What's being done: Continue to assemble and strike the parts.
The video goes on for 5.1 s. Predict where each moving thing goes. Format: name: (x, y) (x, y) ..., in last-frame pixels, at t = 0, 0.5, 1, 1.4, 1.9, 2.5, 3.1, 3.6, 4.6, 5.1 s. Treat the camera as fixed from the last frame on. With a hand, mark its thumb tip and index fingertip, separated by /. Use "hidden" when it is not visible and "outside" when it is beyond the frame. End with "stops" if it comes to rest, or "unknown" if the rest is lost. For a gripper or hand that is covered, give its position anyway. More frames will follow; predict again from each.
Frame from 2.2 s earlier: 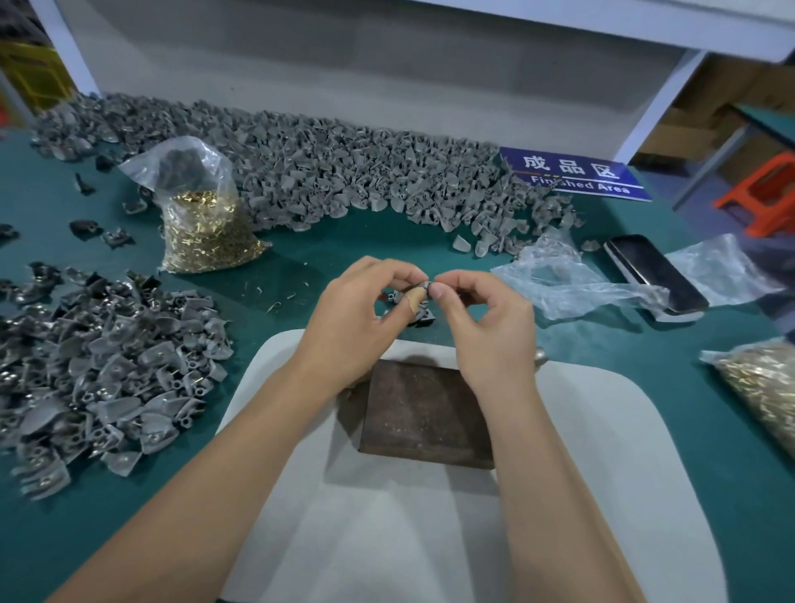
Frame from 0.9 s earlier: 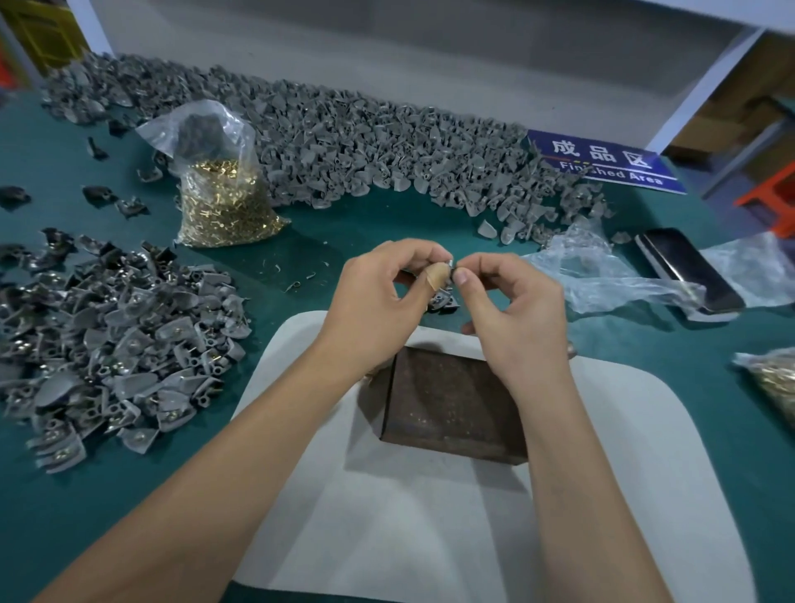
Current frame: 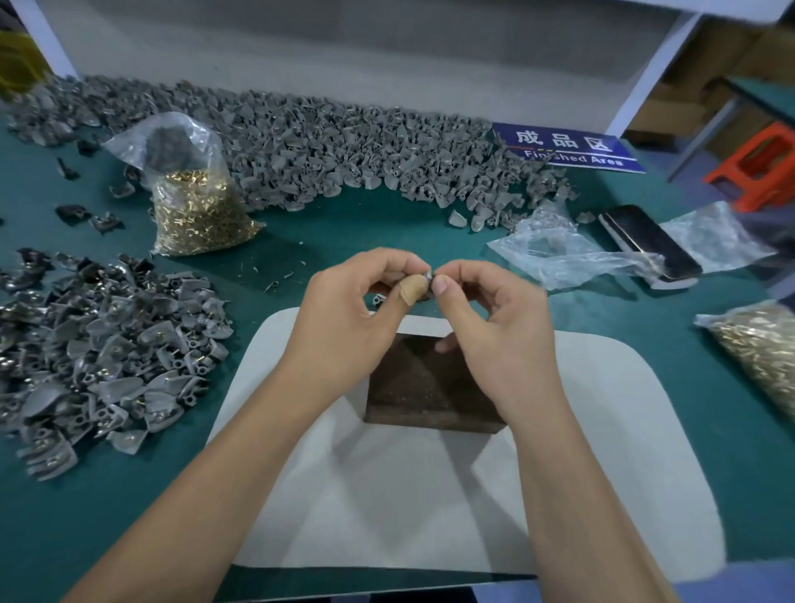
hammer with wooden handle: (538, 325) (538, 325) (540, 353) (541, 373) (524, 353) (486, 366) (468, 355) (483, 345) (476, 340) (468, 351)
small gray metal clip: (429, 281) (410, 345) (421, 373) (417, 378) stops
left hand: (420, 280)/(427, 274) (397, 347)/(408, 340) (413, 369)/(415, 370) (398, 377)/(403, 372) (392, 380)/(397, 373) stops
right hand: (442, 284)/(435, 283) (420, 347)/(414, 348) (462, 350)/(459, 334) (563, 406)/(566, 393) (534, 385)/(509, 391) (498, 392)/(479, 374) (480, 382)/(463, 372) (489, 378)/(470, 355) (491, 377)/(473, 340) (477, 385)/(459, 349)

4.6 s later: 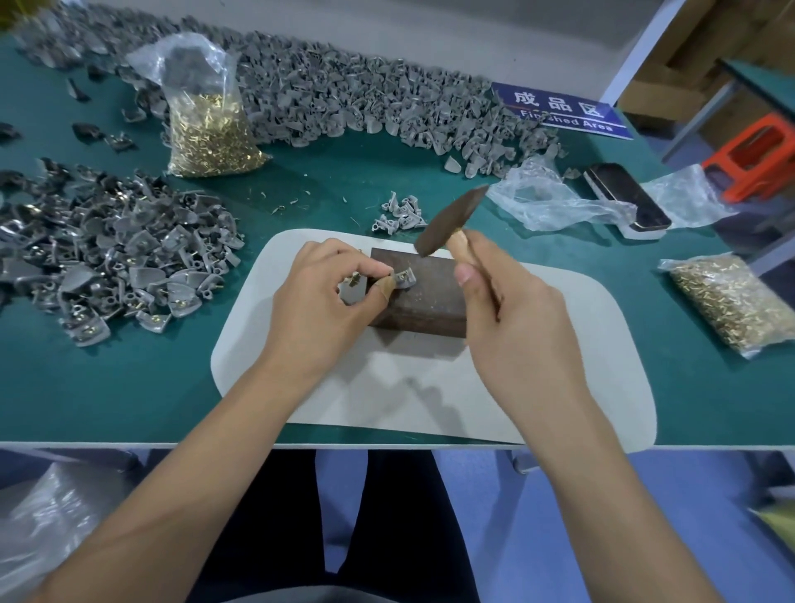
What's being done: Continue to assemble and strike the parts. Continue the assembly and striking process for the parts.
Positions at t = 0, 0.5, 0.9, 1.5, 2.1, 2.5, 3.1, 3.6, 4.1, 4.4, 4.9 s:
hammer with wooden handle: (461, 249) (454, 259) (446, 274) (466, 253) (525, 270) (511, 280) (518, 292) stops
small gray metal clip: (404, 279) (403, 280) (400, 281) (401, 281) (402, 279) (395, 271) (206, 257) (157, 276) hidden hidden hidden
tiny brass pin: hidden hidden hidden hidden hidden hidden hidden hidden hidden (312, 245) (385, 185)
left hand: (389, 279)/(391, 275) (390, 278)/(391, 272) (391, 278)/(392, 274) (386, 278)/(388, 274) (387, 278)/(389, 274) (377, 273)/(378, 272) (199, 264)/(194, 259) (152, 283)/(144, 267) (313, 262)/(320, 235) (320, 243)/(322, 246) (381, 179)/(386, 193)
right hand: (471, 266)/(458, 239) (459, 273)/(446, 248) (455, 286)/(443, 258) (470, 272)/(458, 249) (532, 263)/(529, 297) (489, 260)/(478, 245) (217, 241)/(209, 251) (210, 205)/(200, 206) (375, 214)/(375, 232) (396, 190)/(386, 210) (395, 189)/(387, 183)

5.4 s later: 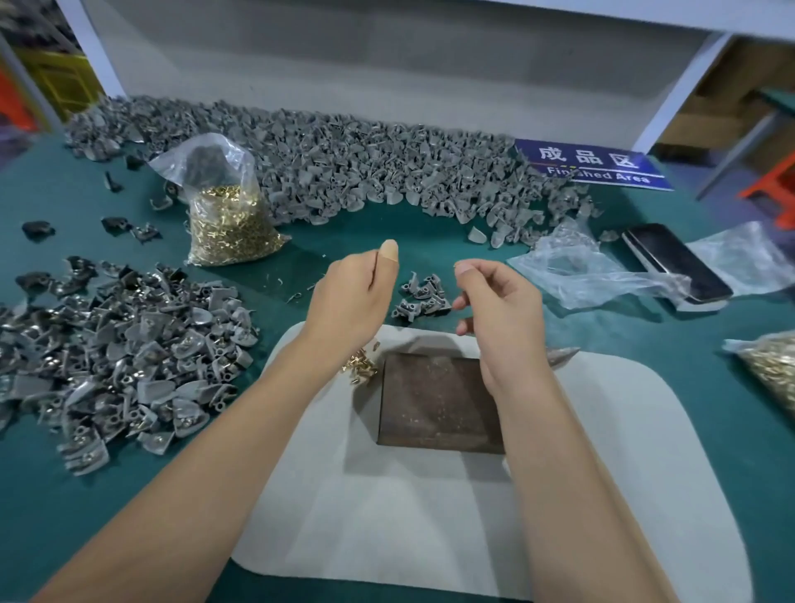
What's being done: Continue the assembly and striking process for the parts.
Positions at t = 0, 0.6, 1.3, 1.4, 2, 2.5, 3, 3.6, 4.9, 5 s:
small gray metal clip: hidden (409, 304) (399, 266) (399, 266) (409, 274) (424, 281) (421, 275) (420, 281) (426, 280) (426, 283)
left hand: (390, 241)/(367, 293) (408, 318)/(412, 305) (385, 252)/(419, 257) (386, 249)/(422, 259) (407, 275)/(421, 257) (413, 277)/(419, 274) (406, 274)/(411, 260) (410, 281)/(417, 269) (418, 281)/(425, 272) (419, 283)/(428, 273)
right hand: (461, 268)/(457, 272) (451, 274)/(444, 277) (434, 285)/(437, 275) (434, 282)/(433, 270) (436, 274)/(438, 265) (432, 279)/(431, 271) (439, 273)/(438, 261) (431, 284)/(423, 276) (437, 284)/(429, 286) (437, 285)/(428, 285)

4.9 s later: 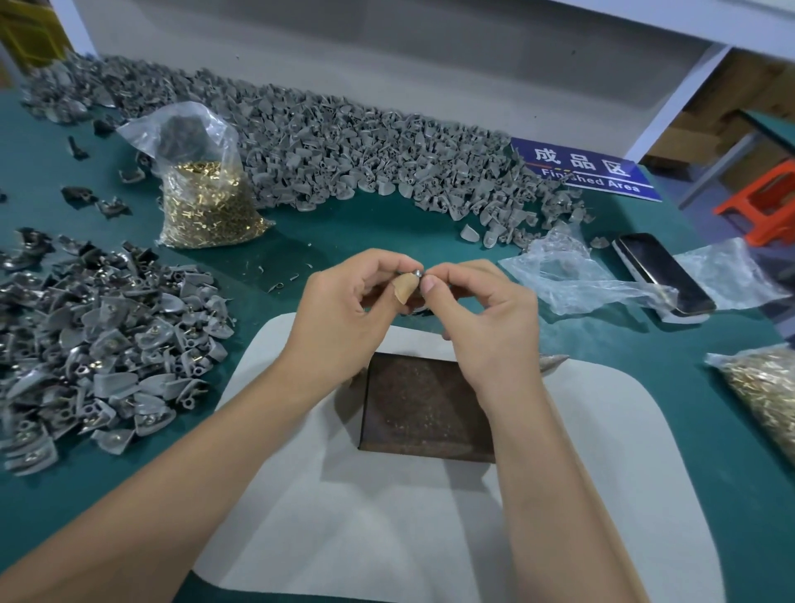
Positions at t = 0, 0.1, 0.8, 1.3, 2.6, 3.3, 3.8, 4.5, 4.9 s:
hammer with wooden handle: (550, 364) (550, 364) (553, 402) (554, 396) (459, 387) (530, 357) (519, 419) (422, 435) (422, 435)
small gray metal clip: (419, 279) (418, 281) (436, 391) (426, 386) (408, 377) (411, 378) (415, 377) (190, 348) (113, 320)
left hand: (410, 279)/(418, 270) (411, 282)/(422, 271) (425, 381)/(437, 378) (410, 384)/(412, 380) (398, 370)/(399, 369) (399, 372)/(398, 373) (402, 371)/(404, 372) (175, 349)/(177, 339) (99, 346)/(94, 320)
right hand: (429, 283)/(421, 285) (430, 284)/(420, 284) (548, 378)/(546, 362) (538, 397)/(548, 387) (467, 366)/(458, 363) (520, 332)/(521, 343) (522, 349)/(512, 365) (209, 339)/(196, 346) (134, 311)/(121, 316)

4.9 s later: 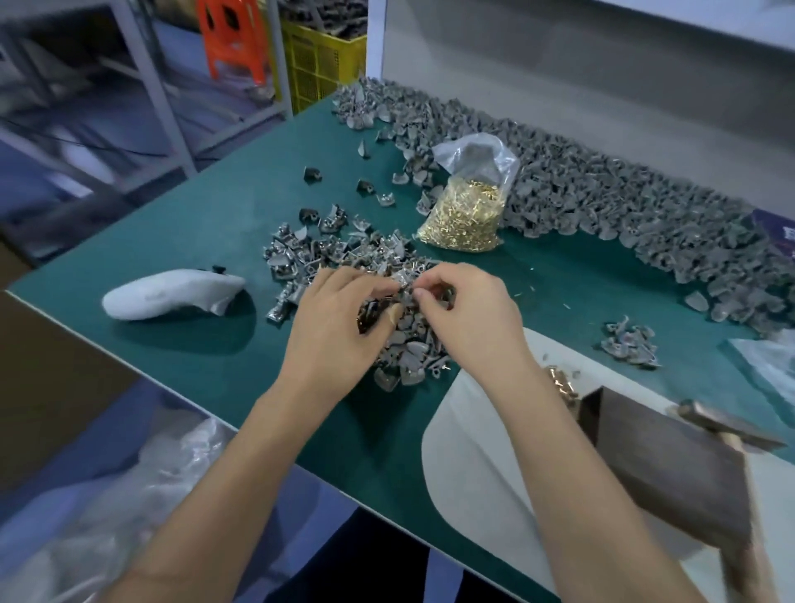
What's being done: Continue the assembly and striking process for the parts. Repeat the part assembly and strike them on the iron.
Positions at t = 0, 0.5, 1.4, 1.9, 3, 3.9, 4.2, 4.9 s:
hammer with wooden handle: (743, 479) (743, 479) outside outside stops
left hand: (394, 306)/(393, 286) (536, 368)/(549, 348) (548, 351)/(557, 350) (553, 303)/(541, 309) (583, 370)/(577, 363) (596, 325)/(601, 332) (621, 358)/(626, 352) (626, 330)/(628, 325)
right hand: (420, 287)/(412, 288) (616, 347)/(606, 355) (737, 433)/(736, 420) (649, 337)/(639, 336) (649, 334)/(630, 348) (723, 337)/(710, 326) (768, 362)/(748, 354) (667, 338)/(659, 341)

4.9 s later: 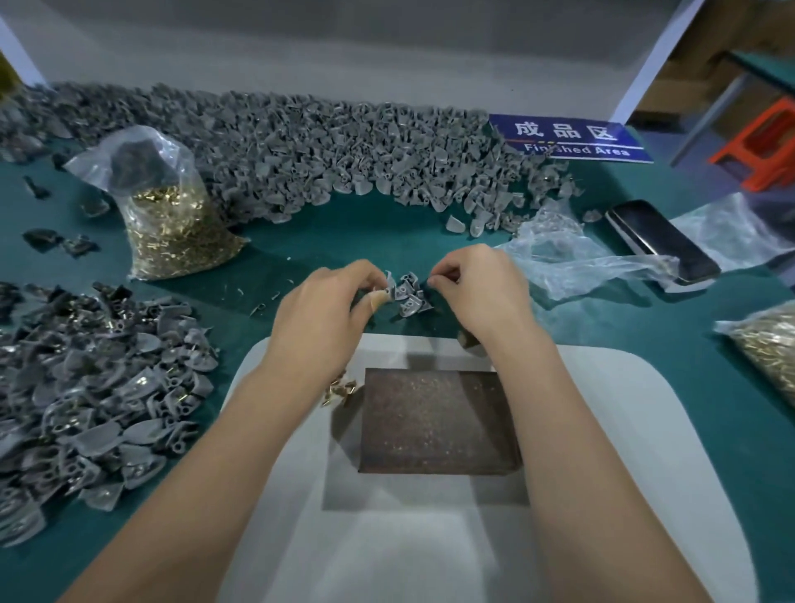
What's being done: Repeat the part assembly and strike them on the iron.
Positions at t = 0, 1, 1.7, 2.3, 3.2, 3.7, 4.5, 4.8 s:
hammer with wooden handle: (471, 338) (471, 338) (471, 338) (471, 338) (471, 338) (521, 372) (513, 405) (531, 393)
small gray metal clip: (389, 291) (397, 340) (395, 347) (400, 338) (413, 354) (431, 401) stops
left hand: (383, 291)/(384, 285) (383, 342)/(387, 326) (382, 345)/(393, 343) (387, 336)/(393, 330) (402, 356)/(404, 349) (420, 395)/(422, 402) (414, 394)/(417, 393) (420, 395)/(418, 393)
right hand: (434, 275)/(431, 281) (412, 338)/(402, 341) (412, 344)/(403, 348) (414, 334)/(405, 334) (425, 354)/(423, 334) (520, 371)/(530, 384) (516, 411)/(506, 378) (545, 414)/(547, 355)

